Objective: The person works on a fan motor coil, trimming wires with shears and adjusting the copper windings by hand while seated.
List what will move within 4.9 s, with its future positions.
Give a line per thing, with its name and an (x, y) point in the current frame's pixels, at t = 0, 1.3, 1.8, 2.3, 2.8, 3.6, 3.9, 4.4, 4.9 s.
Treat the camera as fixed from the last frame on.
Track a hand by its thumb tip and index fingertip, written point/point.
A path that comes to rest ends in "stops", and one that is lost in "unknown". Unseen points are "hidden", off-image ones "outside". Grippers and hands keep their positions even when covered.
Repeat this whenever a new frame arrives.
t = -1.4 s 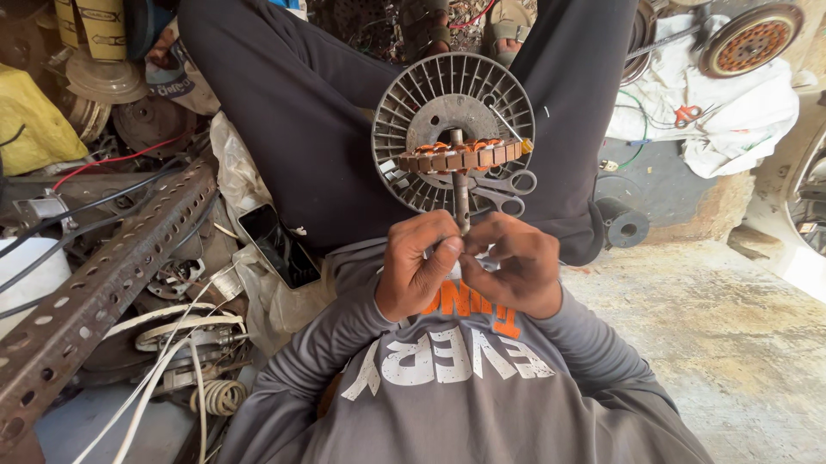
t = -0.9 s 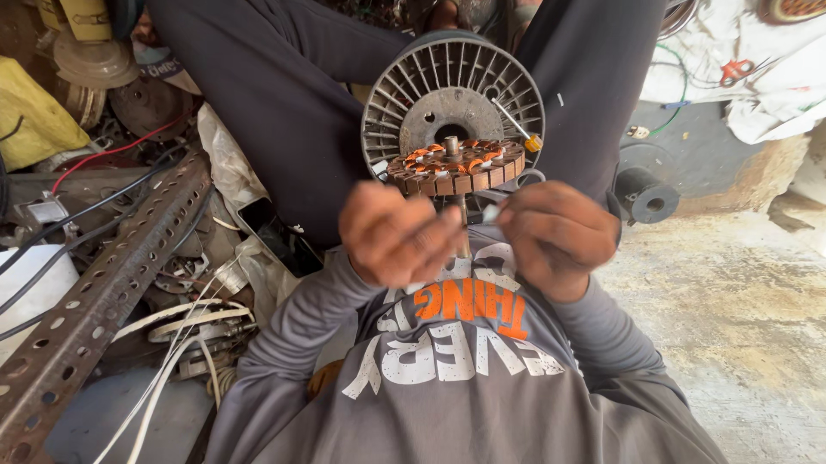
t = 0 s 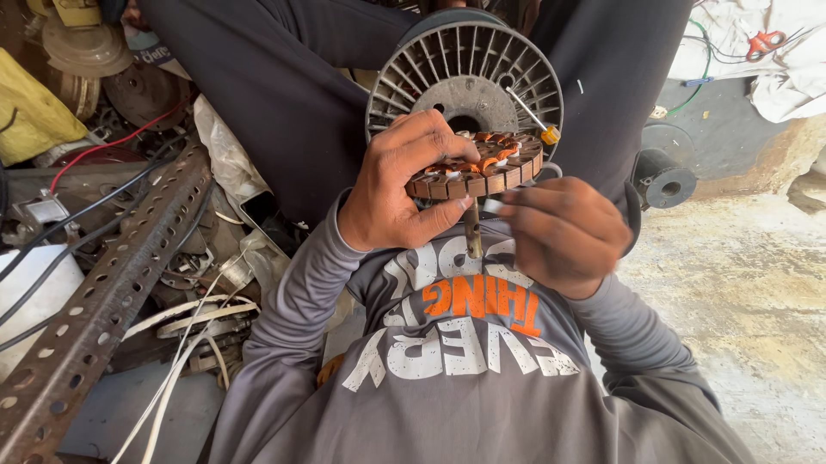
fan stator with copper windings and shaft: (474, 168) (471, 169) (468, 178) (471, 175) (466, 171) (440, 157) (448, 157) (443, 168) (446, 202)
left hand: (471, 202)/(472, 154) (482, 203)/(483, 155) (454, 203)/(465, 165) (461, 196)/(469, 165) (454, 194)/(465, 158) (445, 199)/(446, 168) (463, 213)/(451, 166) (416, 225)/(408, 181) (431, 187)/(424, 162)
right hand: (512, 192)/(513, 202) (499, 195)/(502, 199) (493, 200)/(493, 201) (488, 193)/(491, 195) (483, 189)/(482, 189) (479, 208)/(517, 203) (480, 197)/(498, 187) (435, 227)/(455, 169) (581, 158)/(575, 143)

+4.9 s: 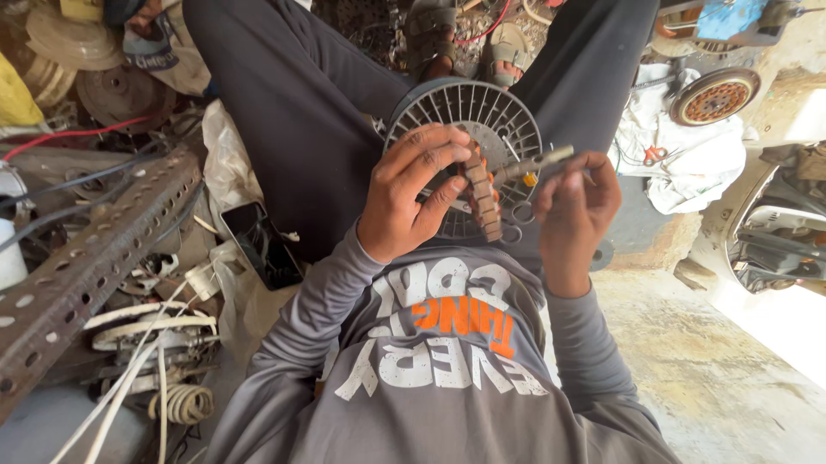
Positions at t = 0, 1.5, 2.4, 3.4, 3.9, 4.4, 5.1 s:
fan stator with copper windings and shaft: (479, 187) (457, 162) (467, 160) (466, 152) (461, 165) (459, 159) (450, 156)
gray-handled metal scissors: (508, 220) (508, 220) (490, 233) (511, 168) stops
left hand: (464, 177)/(464, 152) (450, 189)/(454, 152) (477, 185)/(480, 165) (456, 185)/(449, 172) (447, 196)/(457, 180) (441, 184)/(448, 171) (442, 197)/(449, 182)
right hand: (578, 169)/(570, 160) (545, 184)/(551, 170) (526, 265)/(531, 222) (510, 225)/(539, 216) unknown

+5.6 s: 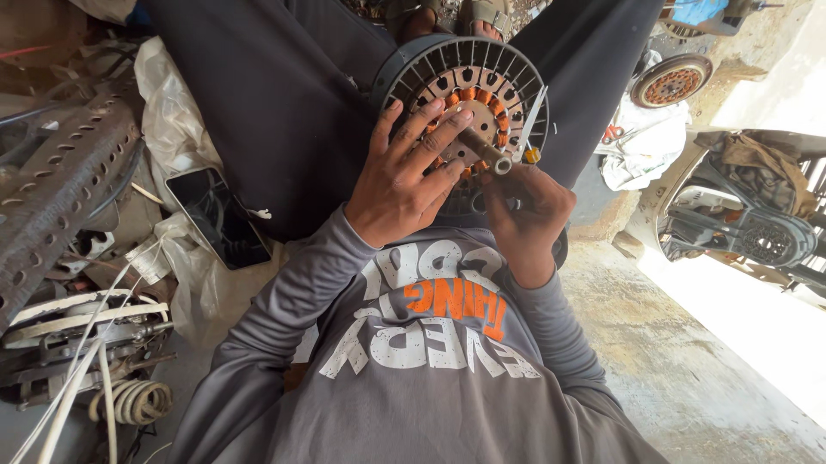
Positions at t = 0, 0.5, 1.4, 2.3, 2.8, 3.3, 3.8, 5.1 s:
left hand: (454, 175)/(455, 167) (452, 159)/(458, 138) (449, 138)/(446, 132) (458, 179)/(459, 174) stops
right hand: (487, 175)/(496, 174) (489, 171)/(496, 162) (517, 168)/(522, 170) (490, 171)/(496, 161) (481, 167)/(486, 151) (483, 170)/(488, 160) (486, 164)/(490, 155) (485, 165)/(489, 149)

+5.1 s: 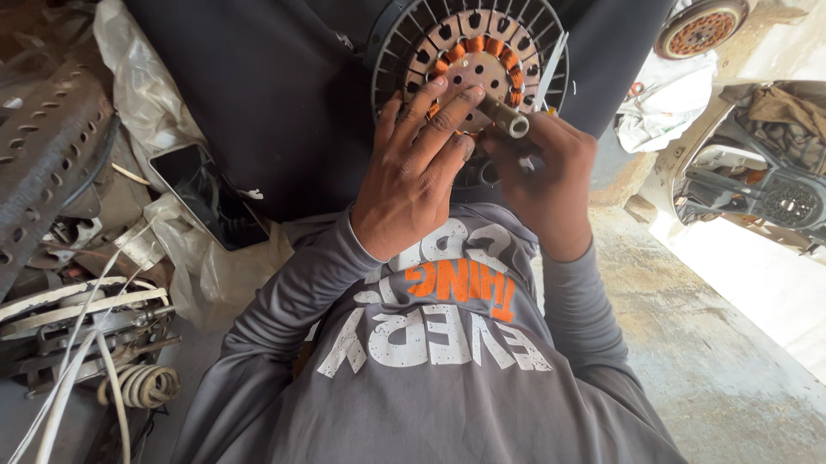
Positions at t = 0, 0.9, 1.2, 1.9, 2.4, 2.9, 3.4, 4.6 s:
small yellow-handled screwdriver: (549, 112) (549, 112) (549, 112) (567, 107) (579, 102) (596, 123) (501, 158) (554, 128)
left hand: (458, 152)/(457, 148) (461, 151)/(460, 143) (457, 153)/(460, 140) (430, 145)/(427, 139) (459, 157)/(449, 130) (478, 148)/(453, 140) (472, 148)/(468, 129) (472, 123)/(467, 105)
right hand: (493, 138)/(497, 121) (491, 154)/(484, 138) (491, 157)/(486, 139) (487, 139)/(481, 102) (553, 129)/(561, 109) (580, 150)/(591, 139) (515, 184)/(520, 164) (549, 131)/(567, 114)

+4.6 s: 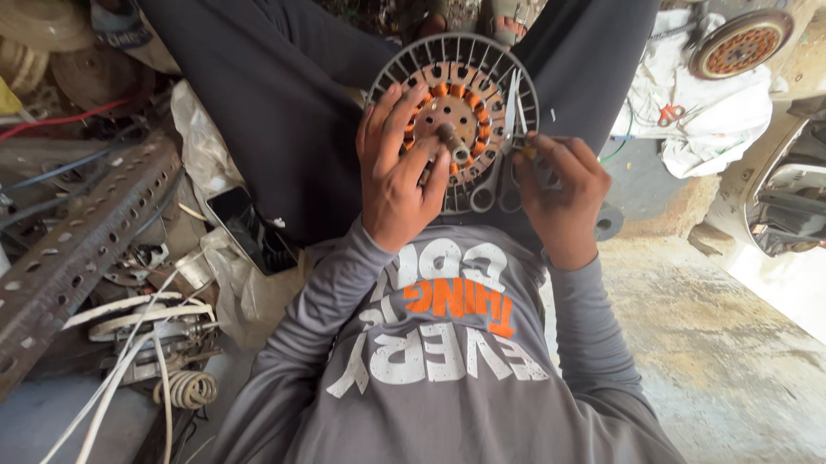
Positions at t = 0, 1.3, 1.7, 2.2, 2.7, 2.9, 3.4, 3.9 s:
fan stator with copper windings and shaft: (444, 128) (460, 169) (456, 164) (481, 186) (454, 156) (460, 165) (465, 169) (483, 194)
small yellow-handled screwdriver: (527, 151) (542, 166) (542, 166) (542, 166) (542, 166) (542, 166) (542, 166) hidden
left hand: (445, 152)/(441, 137) (400, 141)/(444, 121) (404, 143)/(458, 122) (414, 151)/(471, 135) (416, 124)/(462, 114) (411, 120)/(466, 115) (402, 127)/(422, 122) (419, 139)/(445, 137)
right hand: (521, 154)/(532, 137) (621, 208)/(628, 202) (509, 264)/(528, 260) (433, 288)/(456, 237) (569, 198)/(613, 137) (545, 197)/(586, 136) (535, 182)/(561, 172) (505, 219)/(514, 220)

